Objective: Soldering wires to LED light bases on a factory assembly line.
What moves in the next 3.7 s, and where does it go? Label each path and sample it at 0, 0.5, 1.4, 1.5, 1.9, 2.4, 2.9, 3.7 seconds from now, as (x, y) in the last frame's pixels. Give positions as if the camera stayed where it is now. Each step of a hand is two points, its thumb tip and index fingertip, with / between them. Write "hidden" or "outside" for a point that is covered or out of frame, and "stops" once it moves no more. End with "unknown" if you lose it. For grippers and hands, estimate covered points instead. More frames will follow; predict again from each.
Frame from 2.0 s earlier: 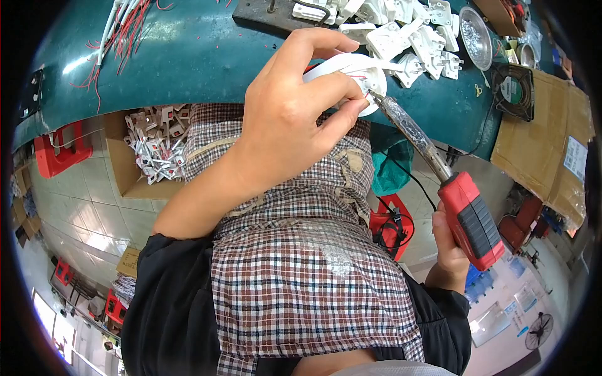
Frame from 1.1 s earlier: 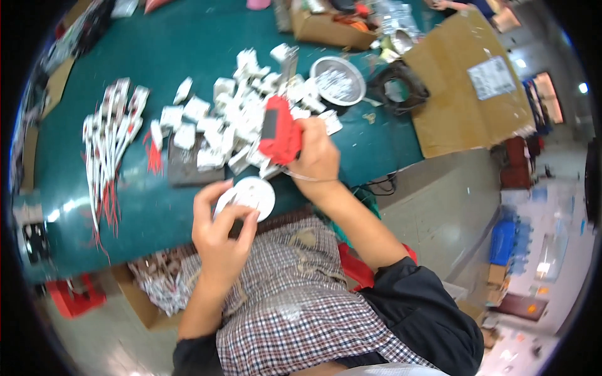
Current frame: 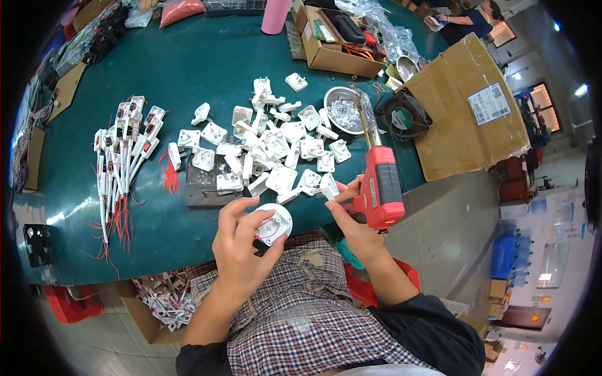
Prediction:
red soldering gun: (381, 180) (362, 194) (294, 203) (310, 204) (308, 211) (338, 202) (363, 189) (271, 178)
white lamp arm with red wires: (252, 230) (137, 277) hidden hidden hidden hidden hidden hidden
white square plug base: (272, 227) (157, 268) hidden hidden hidden hidden hidden hidden
white square plug base: (329, 186) (304, 209) (271, 228) stops
white lamp arm with red wires: hidden hidden hidden hidden hidden (119, 164) (111, 150) (144, 118)
left hand: (280, 239)/(268, 215) (165, 281)/(137, 255) (140, 228)/(133, 216) (134, 200)/(128, 191) (123, 152)/(109, 152) (127, 174)/(107, 159) (101, 160)/(112, 154) (143, 135)/(149, 120)
right hand: (324, 206)/(348, 182) (302, 229)/(325, 200) (272, 238)/(295, 200) (280, 238)/(301, 200) (282, 241)/(298, 206) (301, 236)/(324, 198) (310, 224)/(327, 195) (230, 235)/(245, 191)

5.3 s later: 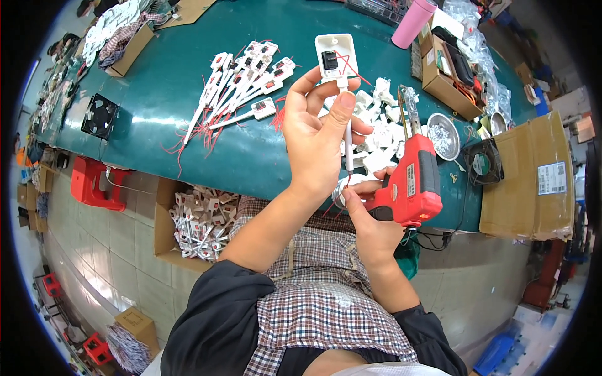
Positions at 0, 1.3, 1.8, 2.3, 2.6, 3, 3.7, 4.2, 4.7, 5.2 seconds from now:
red soldering gun: (415, 177) (479, 175) (438, 136) (441, 143) (456, 149) (435, 160) (395, 187) (442, 224) (441, 262) (440, 278)
white lamp arm with red wires: (338, 63) (373, 117) (372, 143) (375, 151) (372, 162) (352, 170) (329, 189) (333, 191) (337, 197) (342, 198)
left hand: (349, 92)/(324, 73) (356, 142)/(351, 118) (354, 168)/(354, 143) (353, 176)/(356, 152) (350, 183)/(357, 149) (367, 188)/(355, 163) (342, 195)/(333, 179) (342, 188)/(335, 177) (344, 200)/(341, 184) (351, 193)/(346, 184)
right hand: (343, 194)/(374, 172) (403, 168)/(431, 156) (386, 154)/(417, 134) (377, 163)/(405, 140) (393, 169)/(420, 145) (376, 187)/(399, 157) (362, 206)/(383, 189) (404, 233)/(415, 213) (401, 284)/(414, 252) (396, 288)/(409, 266)

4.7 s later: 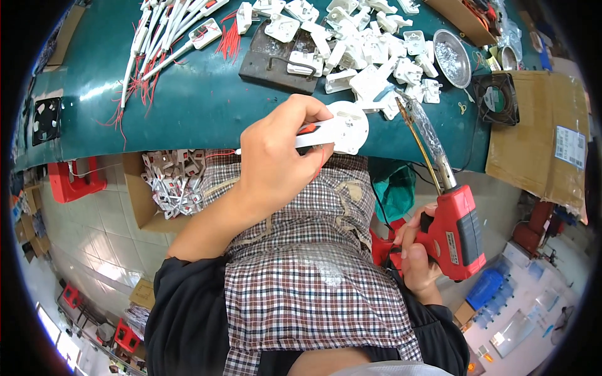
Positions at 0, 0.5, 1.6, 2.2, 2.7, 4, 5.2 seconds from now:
red soldering gun: (455, 226) (450, 239) (430, 230) (433, 236) (429, 233) (379, 168) (395, 136)
white lamp arm with red wires: (316, 133) (323, 135) (323, 127) (323, 126) (325, 124) (307, 125) (319, 105)
left hand: (327, 136)/(320, 115) (335, 126)/(327, 115) (335, 121)/(325, 110) (335, 121)/(325, 111) (337, 119)/(328, 109) (323, 131)/(314, 114) (330, 127)/(341, 122)
right hand: (406, 251)/(421, 205) (397, 247)/(414, 219) (385, 238)/(392, 226) (388, 242)/(397, 230) (385, 239)/(394, 228) (316, 177)/(348, 154) (350, 149)/(384, 126)

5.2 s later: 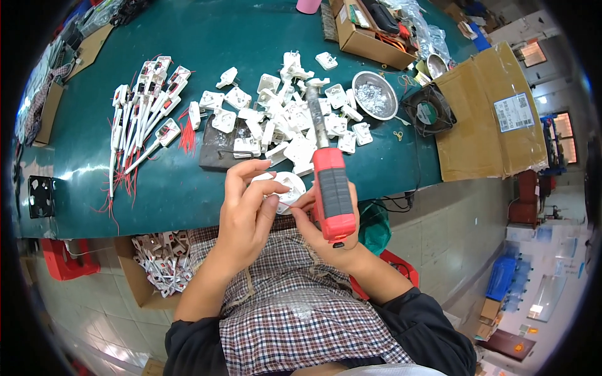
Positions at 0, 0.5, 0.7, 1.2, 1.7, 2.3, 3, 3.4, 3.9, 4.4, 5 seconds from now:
red soldering gun: (333, 186) (355, 168) (349, 176) (353, 184) (393, 208) (418, 258) (412, 261) (413, 261) (410, 259) (414, 262) (409, 261)
left hand: (274, 196)/(281, 190) (286, 201)/(278, 197) (283, 199)/(275, 198) stops
right hand: (300, 208)/(319, 182) (312, 195)/(331, 170) (308, 201)/(331, 175) (307, 209)/(331, 185) (345, 226)/(356, 199) (374, 279)/(381, 263) stops

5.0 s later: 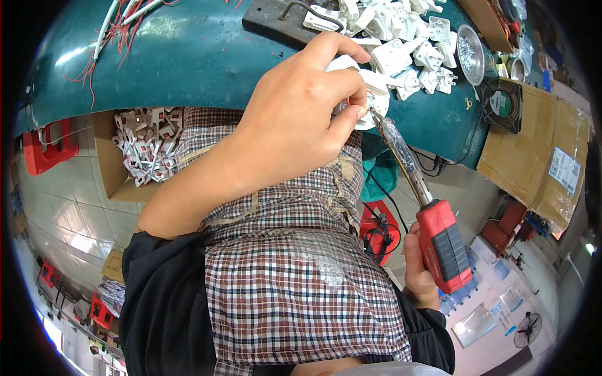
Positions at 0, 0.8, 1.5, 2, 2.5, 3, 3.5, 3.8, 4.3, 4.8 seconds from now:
red soldering gun: (441, 240) (518, 189) (493, 115) (501, 121) (471, 91) (512, 126) (516, 143) (472, 122) (435, 61) (432, 42)
white square plug base: (373, 99) (373, 99) (373, 99) (373, 99) (373, 99) (373, 99) (364, 99) (352, 96) hidden hidden
white lamp arm with red wires: (341, 68) (332, 70) (328, 69) (330, 68) (329, 67) (329, 69) (326, 96) (284, 94) hidden hidden
left hand: (353, 105)/(349, 103) (345, 111)/(342, 106) (345, 109)/(342, 105) (347, 109)/(344, 104) (347, 110)/(342, 103) (345, 111)/(342, 105) (351, 117)/(370, 87) (325, 121)/(342, 63) (135, 125)/(130, 85) outside
right hand: (397, 238)/(409, 229) (495, 152)/(498, 149) (494, 114)/(482, 105) (500, 119)/(488, 109) (469, 104)/(480, 98) (498, 129)/(494, 116) (494, 139)/(493, 125) (427, 117)/(455, 111) (399, 68)/(449, 63) (395, 62)/(439, 46)

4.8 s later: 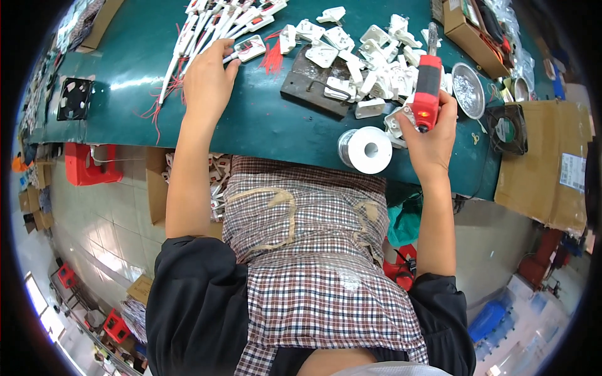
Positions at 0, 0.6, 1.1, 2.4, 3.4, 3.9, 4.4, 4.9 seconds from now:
red soldering gun: (427, 89) (438, 135) (415, 142) (418, 163) (448, 254) (443, 250) (442, 250) (451, 257)
white lamp arm with red wires: (247, 49) (252, 38) (354, 132) (337, 160) (350, 146) stops
white square plug base: (400, 122) (383, 150) (379, 150) (374, 150) stops
left hand: (233, 59)/(229, 44) (269, 57)/(244, 33) (351, 152)/(348, 119) (355, 168)/(346, 148) (357, 152)/(352, 141) (361, 150)/(353, 141) stops
right hand: (400, 114)/(433, 92) (389, 151)/(425, 133) (375, 159)/(410, 140) (364, 175)/(387, 153) (409, 253)/(413, 244) (404, 253)/(407, 244) (404, 252)/(407, 244) (408, 258)/(412, 249)

